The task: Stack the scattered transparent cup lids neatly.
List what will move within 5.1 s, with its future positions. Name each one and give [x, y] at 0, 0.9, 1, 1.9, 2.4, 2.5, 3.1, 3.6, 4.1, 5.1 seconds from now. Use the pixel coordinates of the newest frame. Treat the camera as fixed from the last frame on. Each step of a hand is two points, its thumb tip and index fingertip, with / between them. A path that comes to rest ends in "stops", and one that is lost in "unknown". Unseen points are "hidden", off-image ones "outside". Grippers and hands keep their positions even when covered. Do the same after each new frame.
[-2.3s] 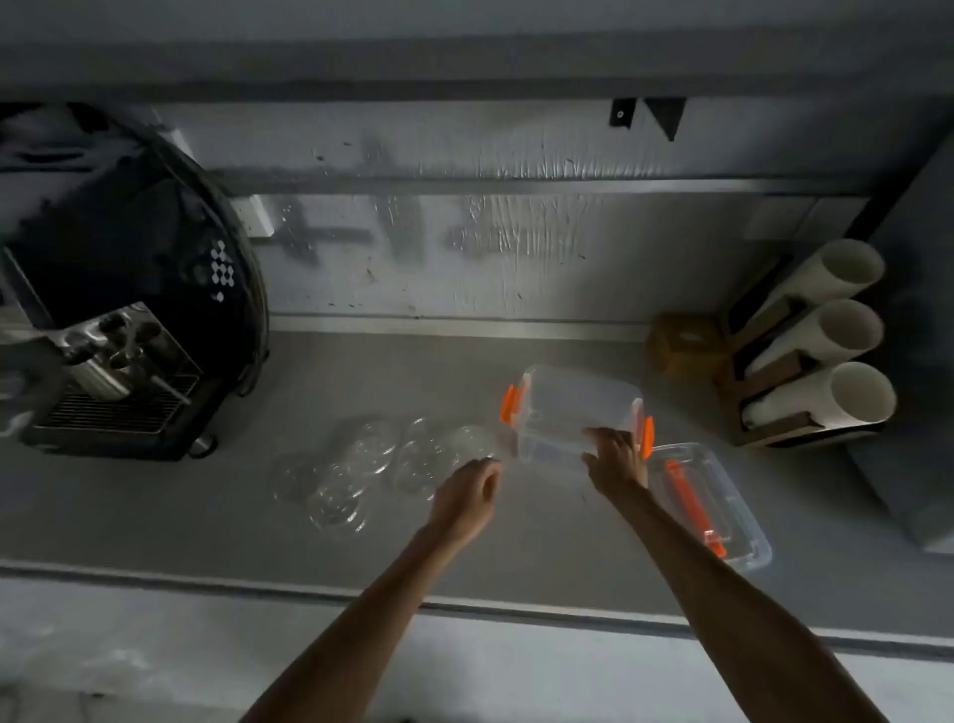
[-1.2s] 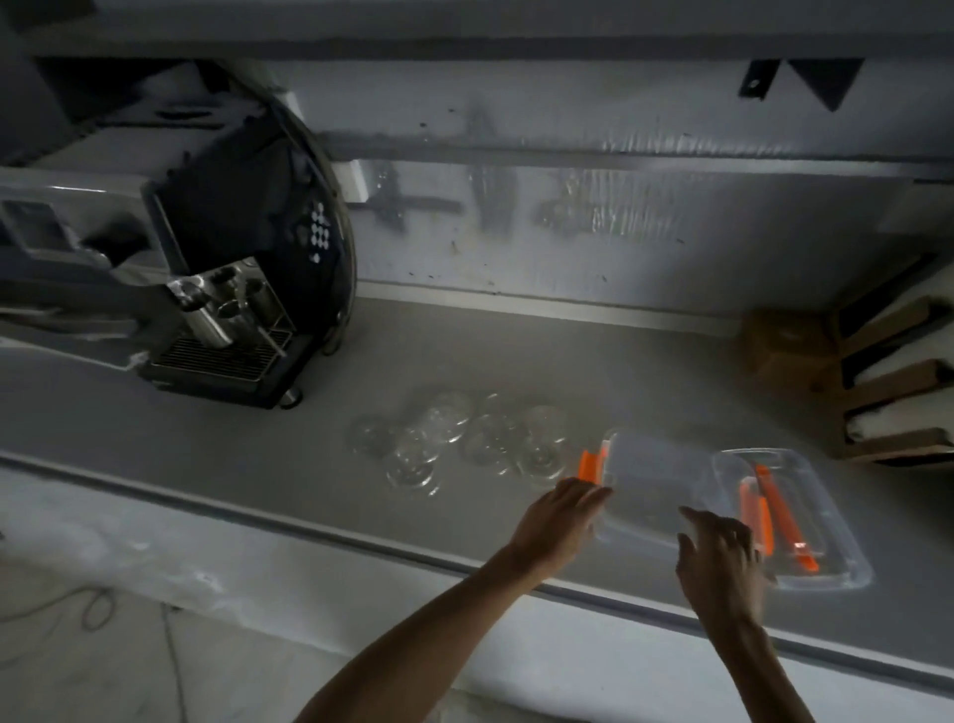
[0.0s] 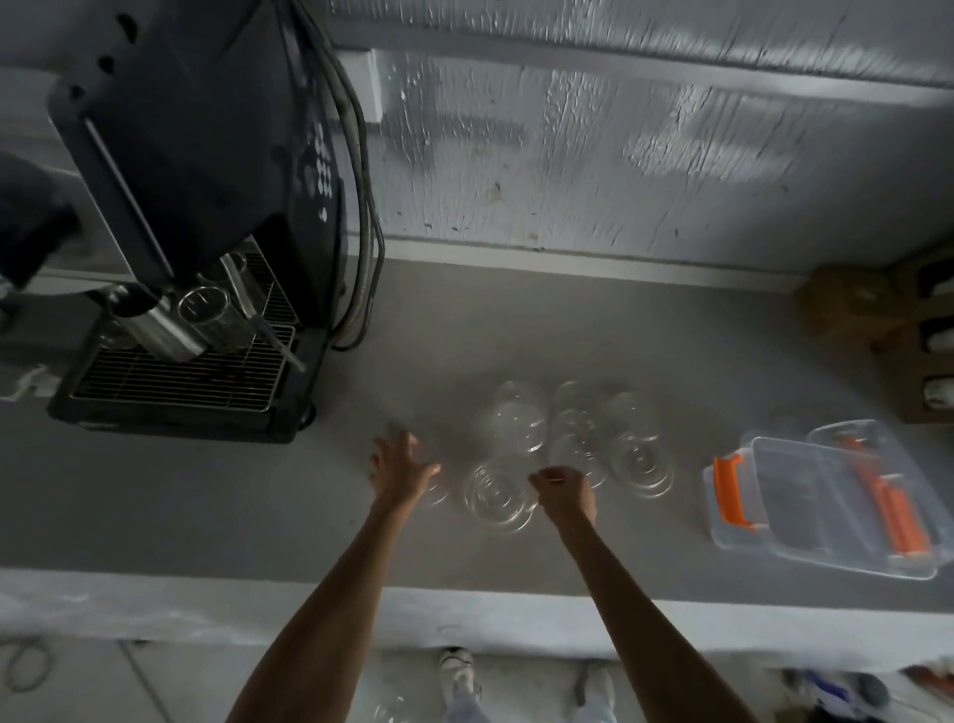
stack of transparent cup lids: [496, 493] [492, 495] [493, 497] [490, 490] [477, 478] [478, 478] [483, 478] [491, 416] [505, 527] [502, 515]
transparent cup lid: [517, 420] [518, 418] [517, 418] [503, 411] [483, 473] hidden hidden hidden hidden hidden
left hand: [436, 468]/[414, 448] [491, 494]/[462, 464] [490, 491]/[460, 458] [476, 469]/[456, 454] [459, 456]/[454, 458] [468, 458]/[455, 459] [456, 469]/[452, 454] [479, 421]/[470, 404] [500, 527]/[483, 488] [494, 523]/[480, 479]
right hand: [529, 479]/[534, 479] [528, 427]/[523, 404] [511, 432]/[510, 374] [487, 434]/[491, 387] [461, 504]/[472, 448] [460, 518]/[470, 450] [475, 476]/[481, 455] [497, 436]/[493, 394] [517, 564]/[531, 479] [513, 541]/[519, 487]

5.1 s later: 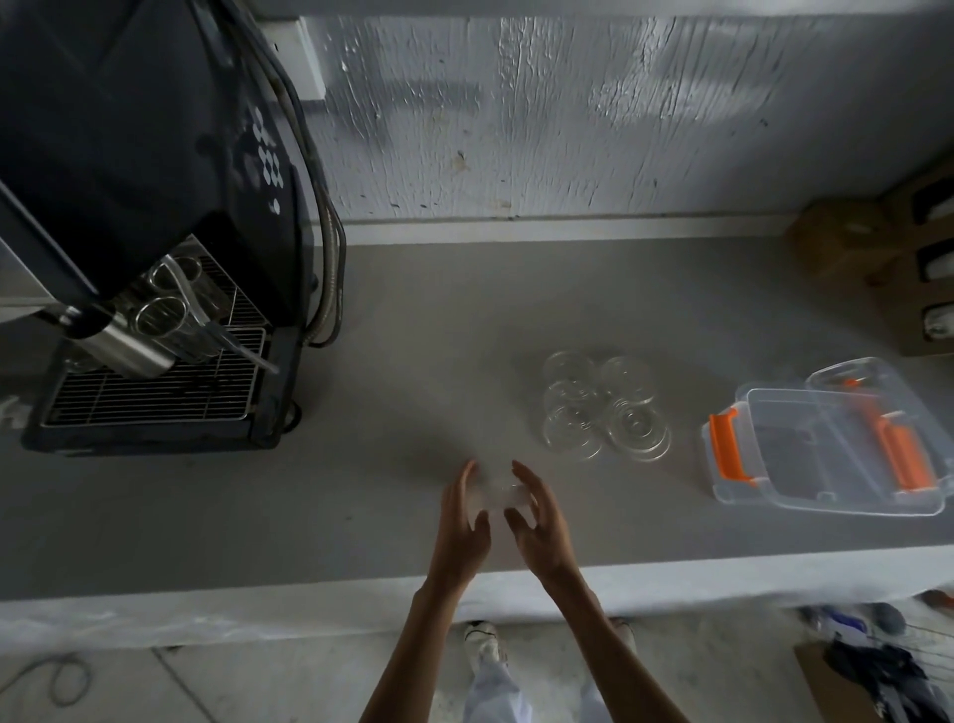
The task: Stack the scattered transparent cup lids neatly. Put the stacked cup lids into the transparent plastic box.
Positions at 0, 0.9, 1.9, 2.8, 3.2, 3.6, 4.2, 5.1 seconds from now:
transparent plastic box with orange latches: [820, 450] [820, 450] [820, 450] [820, 450] [816, 452] [809, 451] [800, 448] [818, 450]
stack of transparent cup lids: [498, 496] [505, 475] [782, 445] [712, 453] [716, 457] [729, 456] [750, 457] [750, 457]
left hand: [490, 505]/[472, 463] [502, 478]/[482, 451] [811, 434]/[823, 451] [755, 448]/[738, 409] [752, 444]/[736, 412] [751, 445]/[734, 415] [750, 443]/[734, 414] [739, 427]/[746, 443]
right hand: [511, 521]/[513, 467] [510, 493]/[527, 449] [861, 458]/[832, 451] [742, 436]/[750, 434] [765, 452]/[763, 440] [784, 437]/[771, 444] [798, 453]/[787, 447] [941, 452]/[952, 421]

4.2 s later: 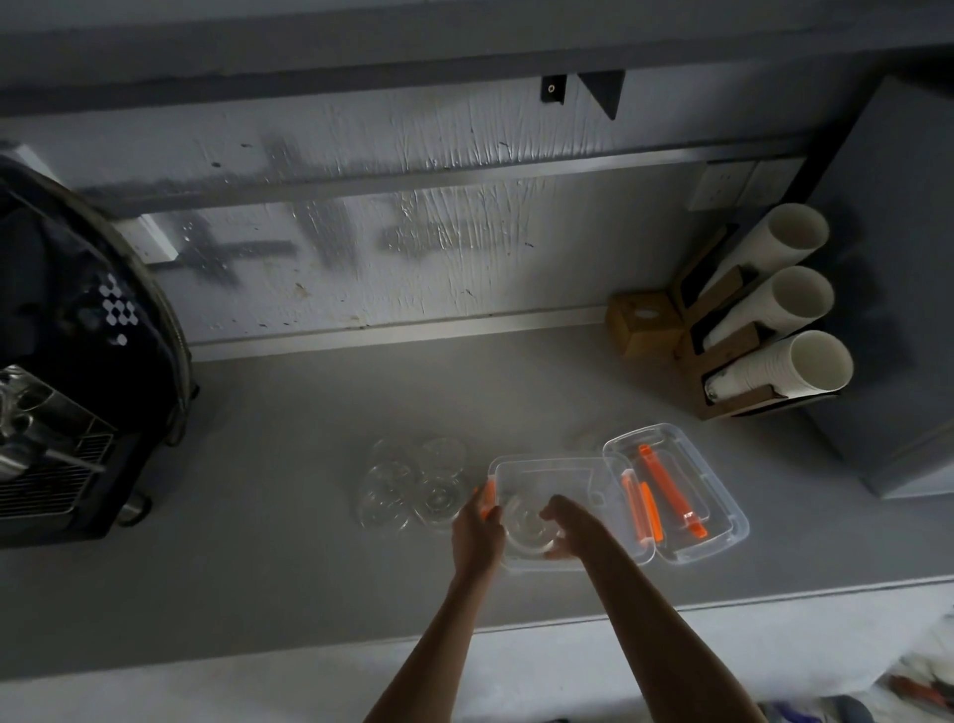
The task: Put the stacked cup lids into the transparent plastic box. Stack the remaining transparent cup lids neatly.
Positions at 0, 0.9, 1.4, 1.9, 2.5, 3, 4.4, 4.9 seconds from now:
stack of transparent cup lids: [383, 507] [383, 507] [383, 511] [389, 514] [377, 518] [387, 511] [344, 536] [340, 558]
transparent cup lid: [440, 458] [440, 458] [440, 458] [440, 458] [440, 458] [440, 458] [419, 461] [357, 539]
left hand: [496, 508]/[492, 483] [477, 494]/[478, 508] [364, 508]/[358, 529] [370, 509]/[362, 520] [356, 511]/[370, 512] [354, 523]/[357, 515] [329, 538]/[330, 520] [333, 553]/[330, 536]
right hand: [538, 515]/[539, 511] [623, 505]/[638, 476] [382, 446]/[375, 435] [387, 464]/[379, 454] [388, 536]/[374, 520] [385, 496]/[387, 478] [413, 447]/[422, 441] [361, 514]/[361, 527]

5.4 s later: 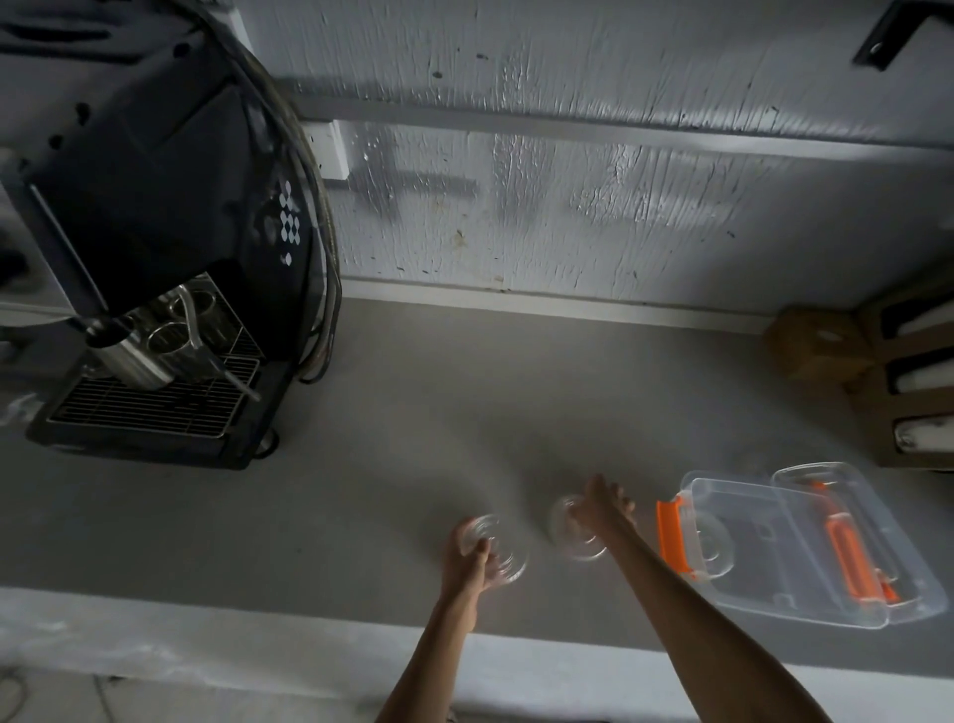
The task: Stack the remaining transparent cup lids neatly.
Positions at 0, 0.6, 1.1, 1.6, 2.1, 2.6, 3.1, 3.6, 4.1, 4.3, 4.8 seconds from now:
stack of transparent cup lids: [493, 550] [492, 558] [497, 552] [514, 543] [512, 565] [508, 581] [505, 584] [505, 593] [507, 577] [502, 574] [489, 586]
left hand: [488, 544]/[484, 525] [483, 553]/[481, 532] [517, 554]/[488, 540] [523, 553]/[499, 503] [526, 587]/[493, 533] [522, 594]/[483, 534] [518, 604]/[478, 556] [499, 607]/[500, 579] [499, 594]/[488, 539] [506, 592]/[482, 539] [511, 598]/[473, 556]
right hand: [570, 508]/[592, 489] [573, 518]/[569, 531] [516, 550]/[511, 531] [538, 555]/[530, 519] [528, 604]/[536, 532] [526, 628]/[535, 540] [526, 620]/[530, 559] [540, 600]/[520, 563] [536, 562]/[536, 559] [531, 573]/[524, 574] [514, 580]/[503, 560]

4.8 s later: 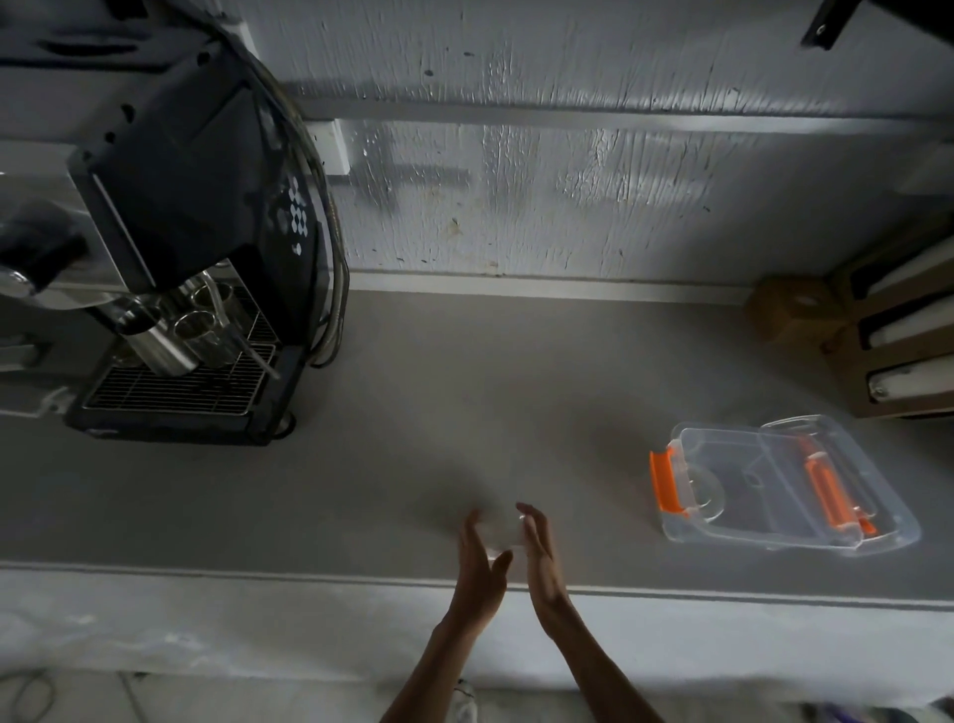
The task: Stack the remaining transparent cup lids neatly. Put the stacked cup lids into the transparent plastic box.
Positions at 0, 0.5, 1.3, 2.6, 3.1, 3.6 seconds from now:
stack of transparent cup lids: [501, 534] [498, 543] [543, 484] [605, 490] [777, 508] [791, 505]
left hand: [522, 541]/[484, 510] [513, 554]/[466, 508] [558, 503]/[508, 434] [585, 454]/[606, 456] [764, 495]/[750, 463] [773, 480]/[767, 459]
right hand: [523, 525]/[512, 512] [521, 532]/[528, 506] [561, 500]/[572, 460] [608, 495]/[621, 456] [801, 510]/[789, 484] [809, 506]/[788, 483]

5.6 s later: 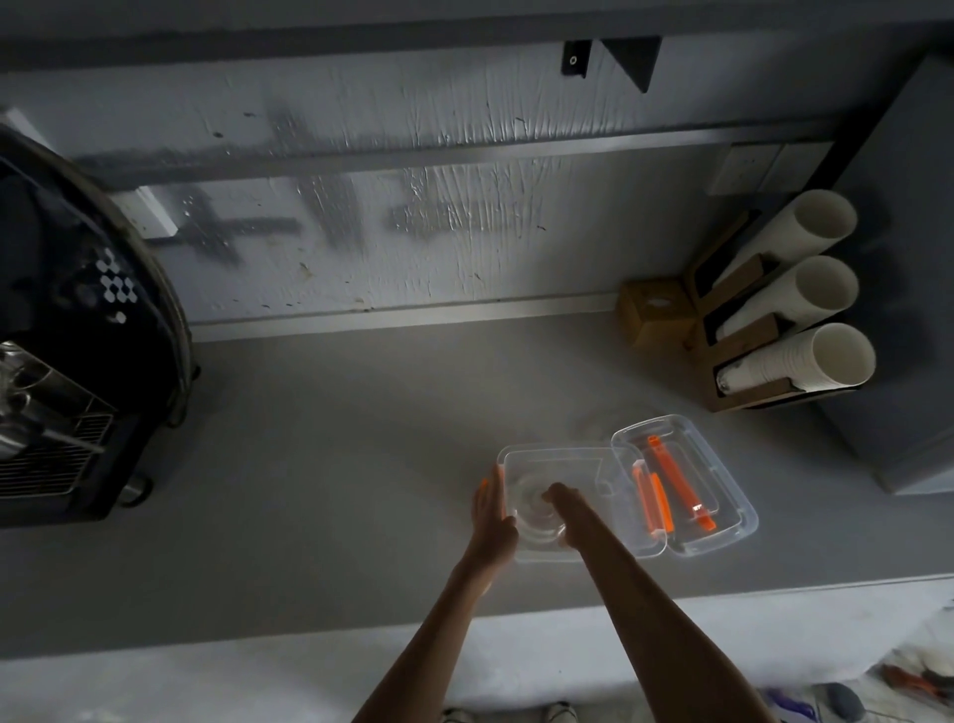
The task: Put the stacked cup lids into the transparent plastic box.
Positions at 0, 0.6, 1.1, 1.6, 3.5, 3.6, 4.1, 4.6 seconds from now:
transparent plastic box with orange latches: hidden hidden [577, 502] [561, 498] hidden [535, 505] [523, 514] [523, 514]
stack of transparent cup lids: [540, 508] [540, 506] [541, 504] [522, 503] hidden [501, 512] [491, 508] [491, 508]

